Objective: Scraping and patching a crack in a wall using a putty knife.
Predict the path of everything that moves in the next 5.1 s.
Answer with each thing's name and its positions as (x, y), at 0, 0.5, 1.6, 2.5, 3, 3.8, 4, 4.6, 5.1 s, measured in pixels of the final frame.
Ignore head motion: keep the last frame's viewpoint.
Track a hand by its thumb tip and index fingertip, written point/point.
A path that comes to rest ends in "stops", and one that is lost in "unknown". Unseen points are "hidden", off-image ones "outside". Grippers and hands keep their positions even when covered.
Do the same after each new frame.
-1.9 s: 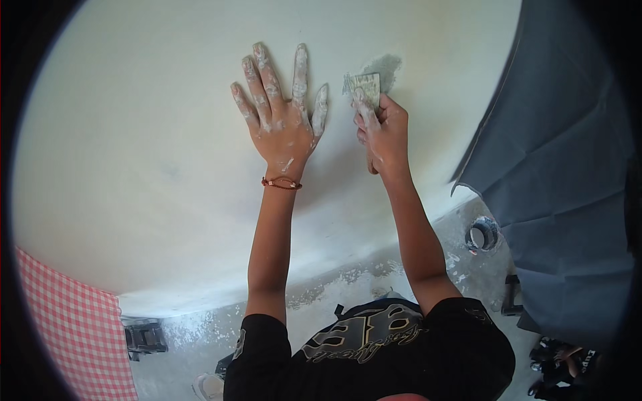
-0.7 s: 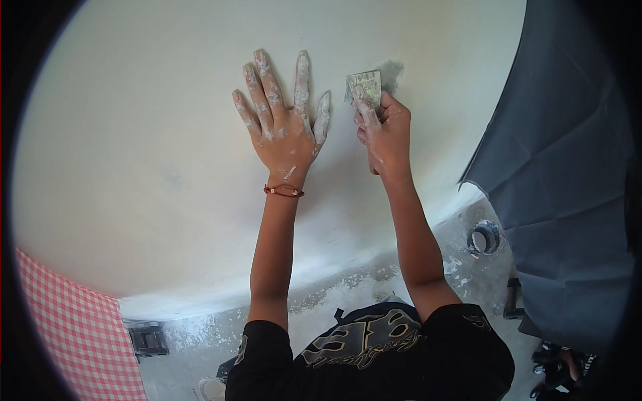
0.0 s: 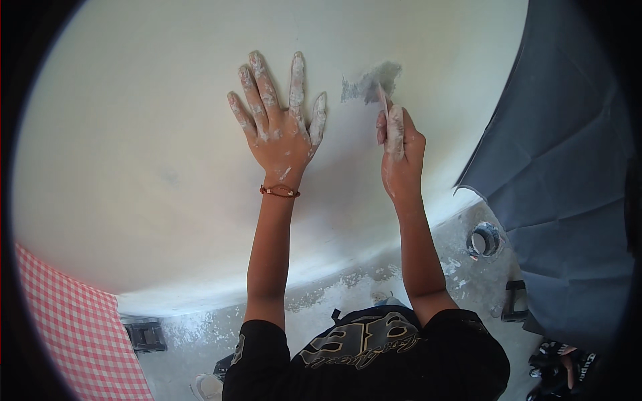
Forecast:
putty knife with wooden handle: (387, 116) (373, 128) (368, 126) (366, 121) (369, 119) (367, 120) (369, 120) (380, 112) (374, 114)
right hand: (381, 109)/(374, 112) (359, 103)/(354, 113) (354, 95)/(348, 107) (351, 92)/(347, 105) (353, 89)/(349, 104) (351, 88)/(348, 103) (353, 87)/(348, 103) (365, 112)/(373, 83) (362, 120)/(363, 94)

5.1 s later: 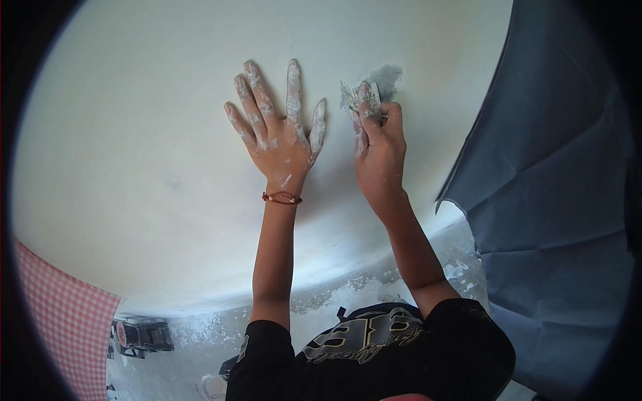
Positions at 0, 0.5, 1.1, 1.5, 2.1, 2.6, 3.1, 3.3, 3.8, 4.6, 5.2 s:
putty knife with wooden handle: (372, 120) (372, 124) (370, 114) (370, 119) (367, 117) (368, 111) (372, 118) (370, 120) (371, 134) (371, 125) (369, 123)
right hand: (361, 126)/(361, 101) (361, 132)/(359, 107) (361, 125)/(360, 99) (360, 131)/(359, 105) (357, 127)/(356, 105) (357, 122)/(357, 97) (365, 125)/(363, 99) (360, 123)/(361, 97) (366, 124)/(359, 128) (361, 115)/(358, 120) (362, 108)/(359, 120)

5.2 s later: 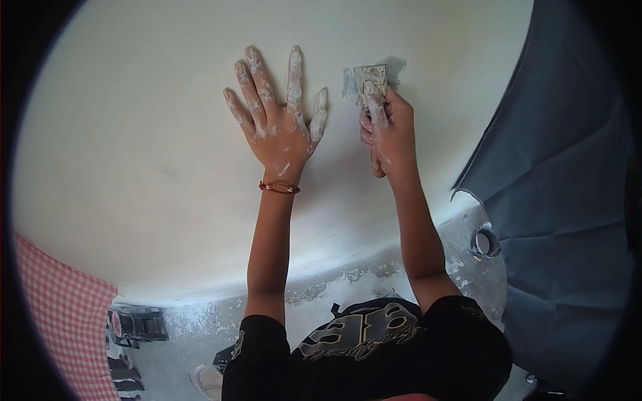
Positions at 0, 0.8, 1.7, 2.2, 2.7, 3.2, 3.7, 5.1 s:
right hand: (369, 94)/(365, 107) (371, 83)/(357, 94) (359, 82)/(348, 94) (359, 83)/(348, 96) (356, 78)/(347, 92) (356, 75)/(347, 90) (355, 82)/(348, 95) (354, 82)/(343, 93)

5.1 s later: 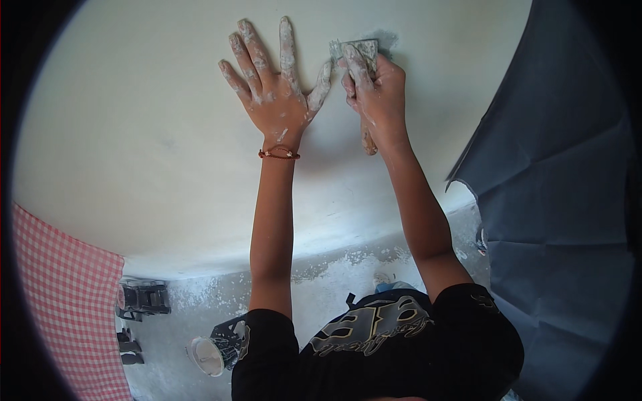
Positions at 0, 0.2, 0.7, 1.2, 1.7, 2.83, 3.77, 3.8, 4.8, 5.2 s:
putty knife with wooden handle: (364, 86) (367, 91) (371, 94) (367, 88) (367, 97) (391, 115) (387, 83) stops
right hand: (350, 58)/(341, 68) (349, 60)/(342, 70) (354, 61)/(344, 70) (352, 56)/(343, 67) (353, 60)/(340, 77) (377, 103)/(371, 97) (379, 100)/(373, 71) (379, 101)/(372, 71) (374, 100)/(366, 60) (373, 101)/(364, 58)

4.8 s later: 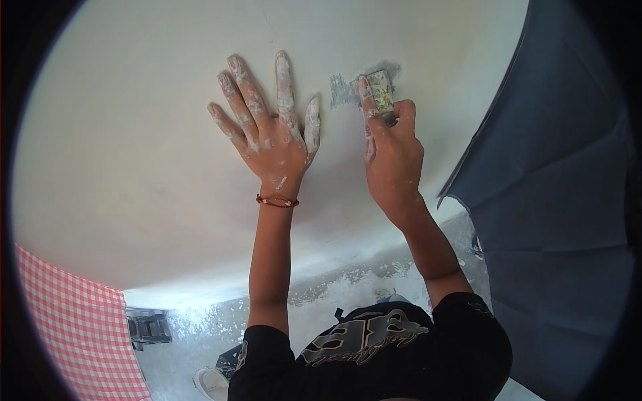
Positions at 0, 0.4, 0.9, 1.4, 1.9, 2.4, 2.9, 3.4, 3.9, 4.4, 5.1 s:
putty knife with wooden handle: (383, 114) (385, 119) (378, 107) (377, 110) (374, 116) (377, 119) (365, 119) (362, 124) (358, 117) (361, 119) (362, 121)
right hand: (372, 131)/(364, 90) (371, 133)/(362, 89) (372, 128)/(361, 91) (367, 129)/(358, 98) (363, 129)/(358, 99) (365, 134)/(356, 105) (344, 134)/(343, 100) (341, 133)/(345, 96) (335, 129)/(342, 91) stops

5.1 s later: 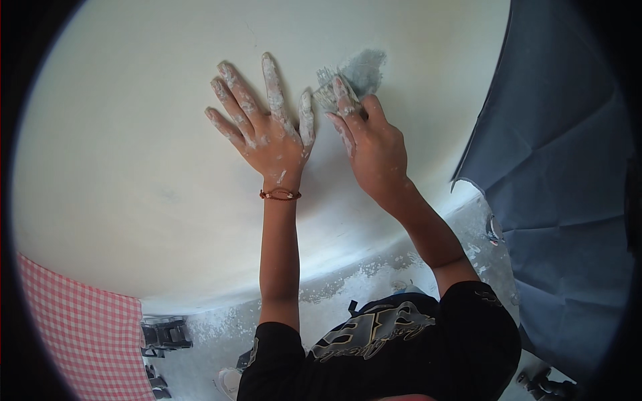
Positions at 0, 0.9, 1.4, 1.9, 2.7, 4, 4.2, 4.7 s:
putty knife with wooden handle: (356, 111) (355, 110) (349, 106) (352, 111) (382, 114) (367, 115) (360, 108) (365, 112)
left hand: (305, 92)/(266, 58) (289, 94)/(269, 58) (290, 94)/(267, 59) stops
right hand: (332, 120)/(336, 83) (329, 119)/(334, 82) (328, 118)/(329, 85) (331, 120)/(333, 84) (364, 93)/(362, 106) (346, 90)/(339, 104) (341, 82)/(335, 99) (343, 84)/(338, 99)

